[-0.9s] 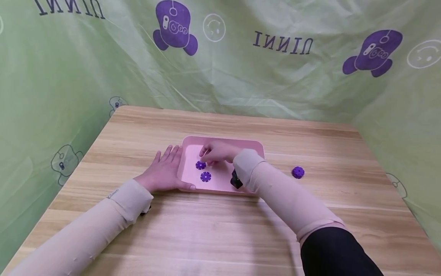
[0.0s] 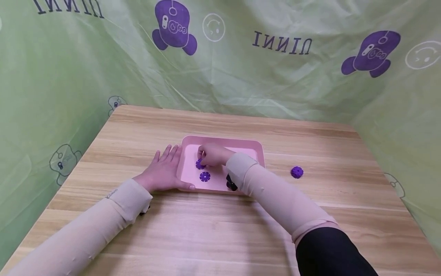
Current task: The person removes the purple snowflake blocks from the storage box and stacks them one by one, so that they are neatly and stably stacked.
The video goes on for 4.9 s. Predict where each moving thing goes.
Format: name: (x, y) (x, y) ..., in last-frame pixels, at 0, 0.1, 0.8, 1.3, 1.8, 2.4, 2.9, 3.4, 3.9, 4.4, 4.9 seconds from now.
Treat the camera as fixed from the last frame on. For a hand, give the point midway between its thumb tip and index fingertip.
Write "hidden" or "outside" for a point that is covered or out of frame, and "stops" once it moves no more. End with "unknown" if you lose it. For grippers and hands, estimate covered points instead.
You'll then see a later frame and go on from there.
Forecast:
purple snowflake block: (201, 164) (201, 164) (222, 154) (239, 152) (251, 150) (267, 151) (281, 153) (295, 158) (302, 167) stops
right hand: (201, 163) (202, 162) (223, 151) (241, 148) (254, 147) (270, 148) (284, 151) (297, 158) (305, 166) stops

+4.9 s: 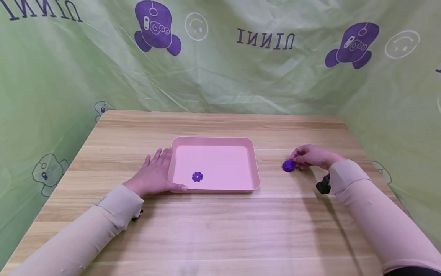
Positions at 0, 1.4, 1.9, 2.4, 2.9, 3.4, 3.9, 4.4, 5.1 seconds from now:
purple snowflake block: (197, 176) (197, 176) (197, 176) (197, 176) (197, 176) (196, 176) (195, 177) (199, 176) (216, 162)
right hand: (294, 162) (280, 150) (261, 145) (234, 149) (208, 162) (196, 176) (196, 179) (201, 172) (217, 159)

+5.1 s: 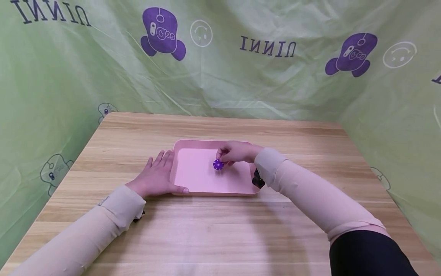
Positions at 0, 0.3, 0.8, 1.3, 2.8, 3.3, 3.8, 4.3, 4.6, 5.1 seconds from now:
purple snowflake block: (218, 165) (224, 161) (234, 158) (247, 157) (278, 159) (287, 164) (290, 168) stops
right hand: (219, 162) (226, 159) (236, 156) (249, 155) (281, 159) (290, 163) (294, 166) (293, 166) (290, 168) (287, 173)

